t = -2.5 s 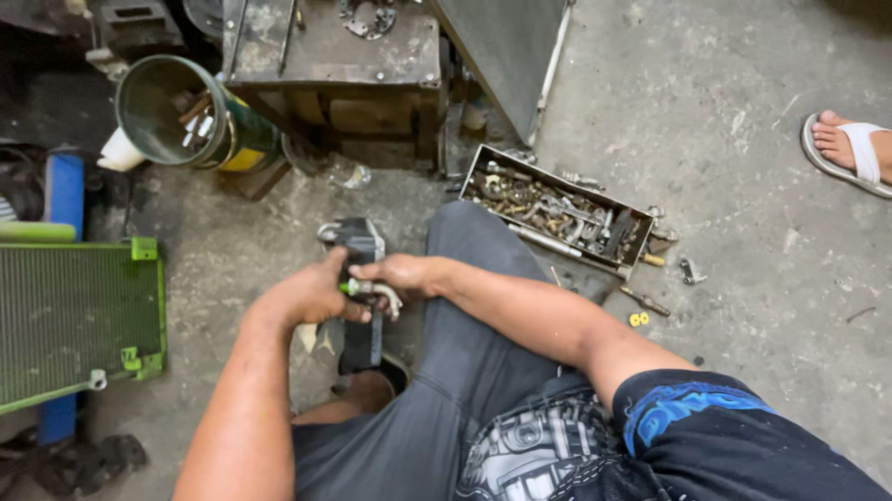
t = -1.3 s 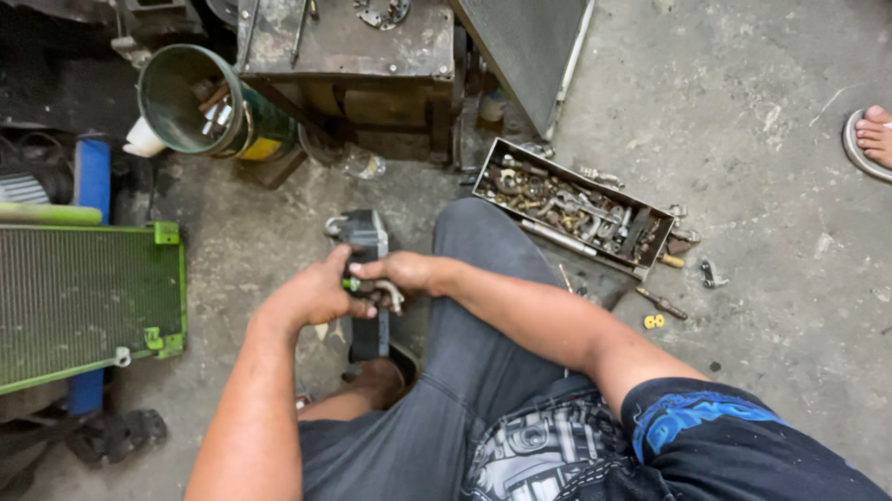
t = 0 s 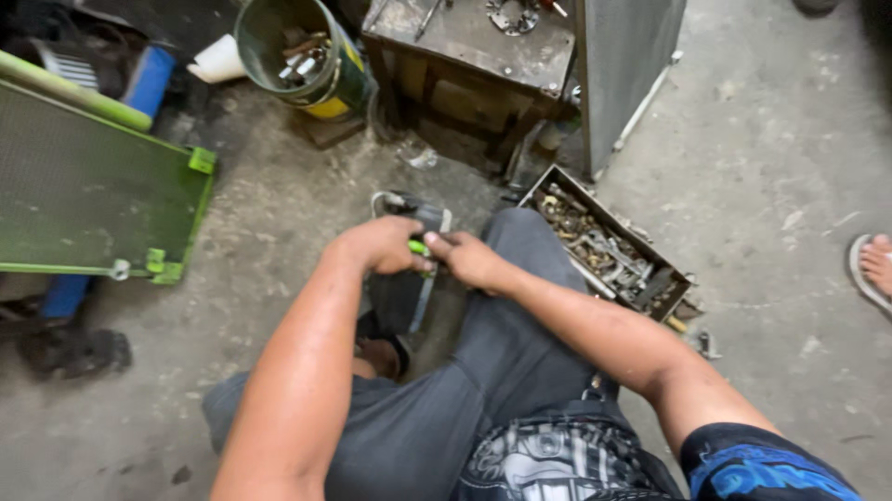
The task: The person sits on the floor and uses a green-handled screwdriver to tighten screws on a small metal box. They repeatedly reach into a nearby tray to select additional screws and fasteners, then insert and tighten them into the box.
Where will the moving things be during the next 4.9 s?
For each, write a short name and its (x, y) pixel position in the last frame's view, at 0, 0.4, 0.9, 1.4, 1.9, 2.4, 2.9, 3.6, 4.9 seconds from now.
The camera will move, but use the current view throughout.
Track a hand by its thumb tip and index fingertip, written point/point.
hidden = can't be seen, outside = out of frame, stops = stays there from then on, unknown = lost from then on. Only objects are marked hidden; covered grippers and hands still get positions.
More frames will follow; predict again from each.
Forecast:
gray metal evaporator core with green pipe ends: (404, 271) (412, 272) (425, 259) (413, 250) (408, 250) (394, 262) stops
curved silver pipe fitting: (435, 248) (447, 262) (464, 298) (447, 299) (429, 301) (415, 252) (416, 268) (426, 275) hidden
left hand: (430, 271)/(421, 240) (426, 292)/(428, 257) (428, 299)/(440, 284) (421, 319)/(429, 305) (396, 303)/(409, 288) (406, 269)/(399, 252) (409, 284)/(401, 263) (410, 290)/(410, 265) (403, 315)/(400, 292)
right hand: (424, 234)/(422, 253) (440, 275)/(435, 257) (447, 314)/(444, 298) (471, 330)/(477, 322) (414, 292)/(419, 307) (416, 257)/(414, 237) (414, 254)/(419, 264) (421, 292)/(426, 271) (405, 322)/(430, 313)

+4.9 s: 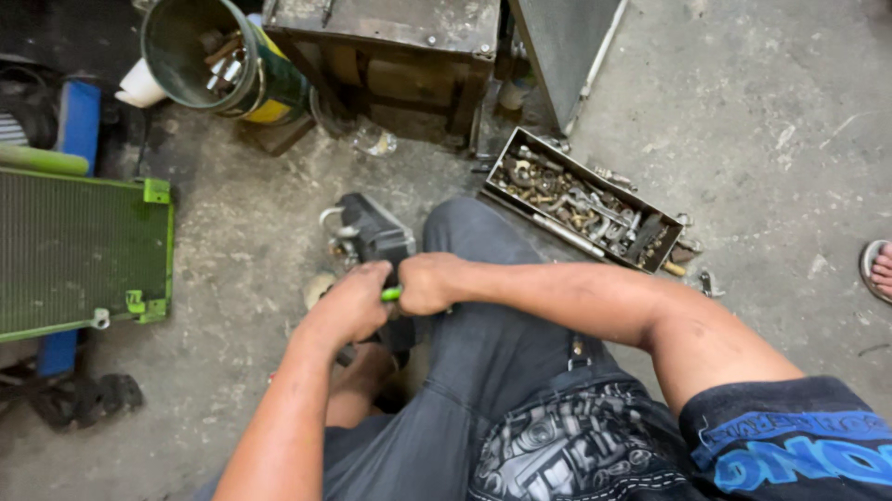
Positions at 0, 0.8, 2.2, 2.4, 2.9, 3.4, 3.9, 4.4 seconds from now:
gray metal evaporator core with green pipe ends: (379, 253) (379, 263) (380, 251) (379, 248) (379, 244) (381, 237) (378, 246) (363, 235)
curved silver pipe fitting: hidden (410, 251) hidden hidden (470, 298) hidden hidden hidden
left hand: (393, 305)/(385, 283) (385, 268)/(374, 231) (405, 328)/(393, 296) (404, 331)/(395, 293) (422, 333)/(410, 289) (437, 319)/(419, 282) (409, 276)/(395, 245) (348, 229)/(320, 196)
right hand: (396, 312)/(422, 297) (417, 267)/(427, 273) (414, 314)/(423, 303) (425, 325)/(436, 313) (457, 320)/(462, 311) (442, 304)/(460, 292) (430, 262)/(422, 248) (437, 174)/(432, 160)

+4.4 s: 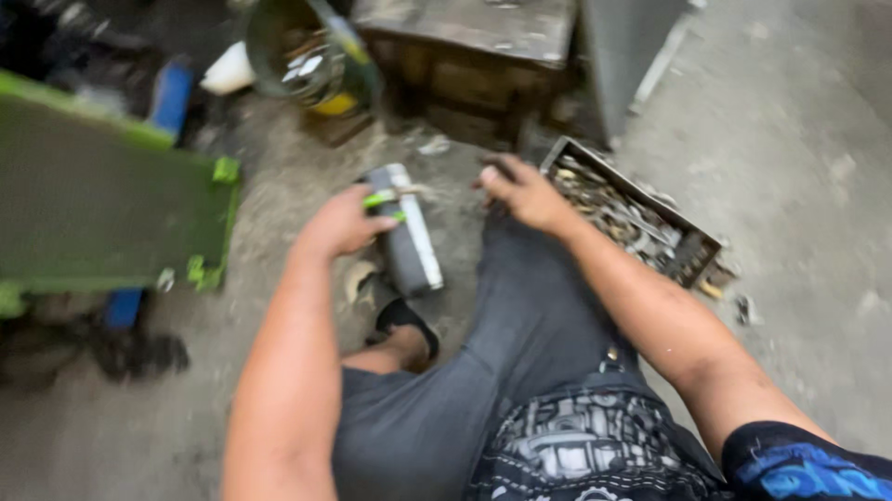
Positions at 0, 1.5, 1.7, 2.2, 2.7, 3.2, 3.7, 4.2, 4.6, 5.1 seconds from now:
gray metal evaporator core with green pipe ends: (406, 232) (337, 250) (332, 250) (333, 250) (346, 250) (348, 250) (350, 250) (351, 248) (351, 249) (360, 250)
left hand: (393, 225)/(370, 192) (294, 234)/(237, 218) (289, 236)/(234, 220) (286, 239)/(238, 235) (304, 239)/(260, 225) (306, 239)/(261, 224) (312, 237)/(267, 222) (316, 233)/(267, 215) (316, 235)/(268, 214) (330, 238)/(282, 213)
right hand: (484, 179)/(479, 166) (610, 304)/(653, 288) (614, 301)/(650, 289) (703, 300)/(702, 293) (669, 297)/(673, 290) (582, 260)/(580, 241) (601, 282)/(622, 273) (595, 288)/(615, 269) (595, 289)/(614, 277) (595, 227)/(609, 221)

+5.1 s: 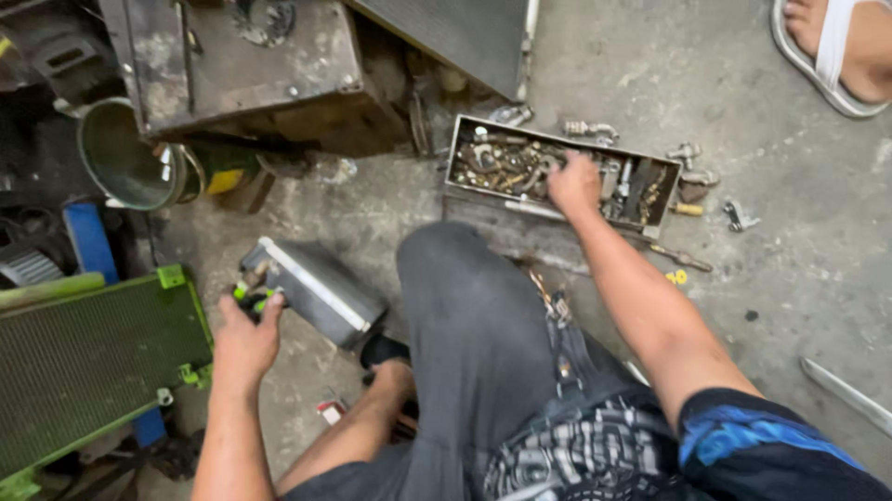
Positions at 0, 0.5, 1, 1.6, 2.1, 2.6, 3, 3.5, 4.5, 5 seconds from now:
gray metal evaporator core with green pipe ends: (316, 292) (318, 292) (317, 280) (322, 273) stops
small brass fitting: hidden hidden hidden hidden hidden hidden (515, 167) (434, 191) (302, 246) (296, 249)
left hand: (277, 298)/(224, 290) (279, 298)/(226, 293) (284, 283)/(240, 283) (297, 273)/(252, 268) (293, 280)/(251, 280) (293, 278)/(250, 277) (294, 273)/(252, 269) (299, 259)/(258, 255) (300, 264)/(258, 257) (296, 266)/(255, 259)
right hand: (552, 166)/(566, 153) (548, 148)/(553, 150) (544, 143)/(562, 139) (544, 140)/(555, 144) (554, 136)/(561, 140) (540, 129)/(562, 144) (518, 166)/(514, 164) (441, 188)/(434, 184) (300, 243)/(292, 237) (292, 247)/(286, 241)

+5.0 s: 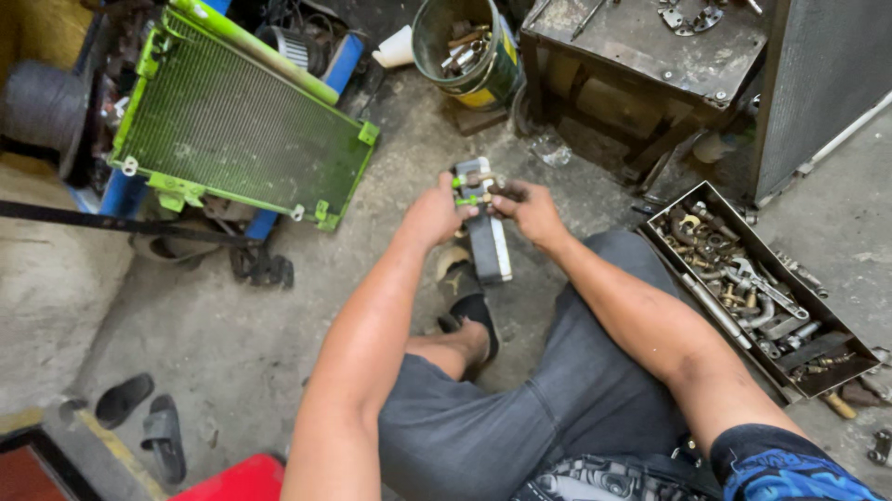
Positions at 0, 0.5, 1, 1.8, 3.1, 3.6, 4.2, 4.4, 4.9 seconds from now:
right hand: (490, 195)/(485, 187) (489, 196)/(485, 191) (483, 186)/(481, 205) stops

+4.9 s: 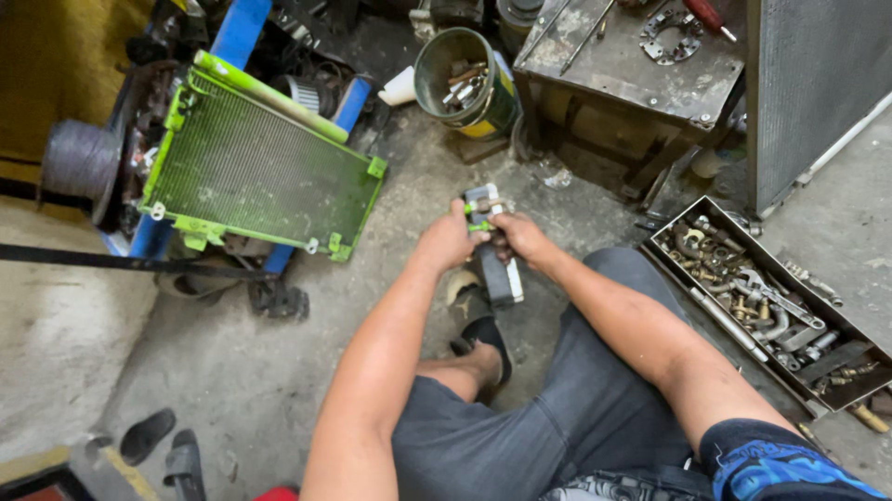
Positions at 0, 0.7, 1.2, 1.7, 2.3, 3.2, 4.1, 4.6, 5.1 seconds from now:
gray metal evaporator core with green pipe ends: (495, 249) (493, 251) (492, 251) (489, 250) (491, 254) (445, 261) (479, 254) (470, 262) (464, 262)
small brass fitting: (492, 224) (485, 226) (495, 224) (490, 228) (492, 233) (375, 256) (456, 231) (437, 236) (427, 234)
left hand: (486, 235)/(459, 207) (481, 228)/(459, 209) (479, 233)/(453, 203) (475, 234)/(448, 202) (487, 253)/(480, 228) (389, 263)/(381, 245) (456, 242)/(449, 224) (438, 247)/(431, 226) (426, 243)/(420, 223)
right hand: (487, 212)/(485, 231) (480, 215)/(481, 232) (495, 212)/(493, 239) (488, 229)/(490, 228) (492, 240)/(481, 227) (491, 258)/(501, 264) (592, 205)/(611, 197) (769, 359)/(798, 352) (753, 356)/(776, 350)

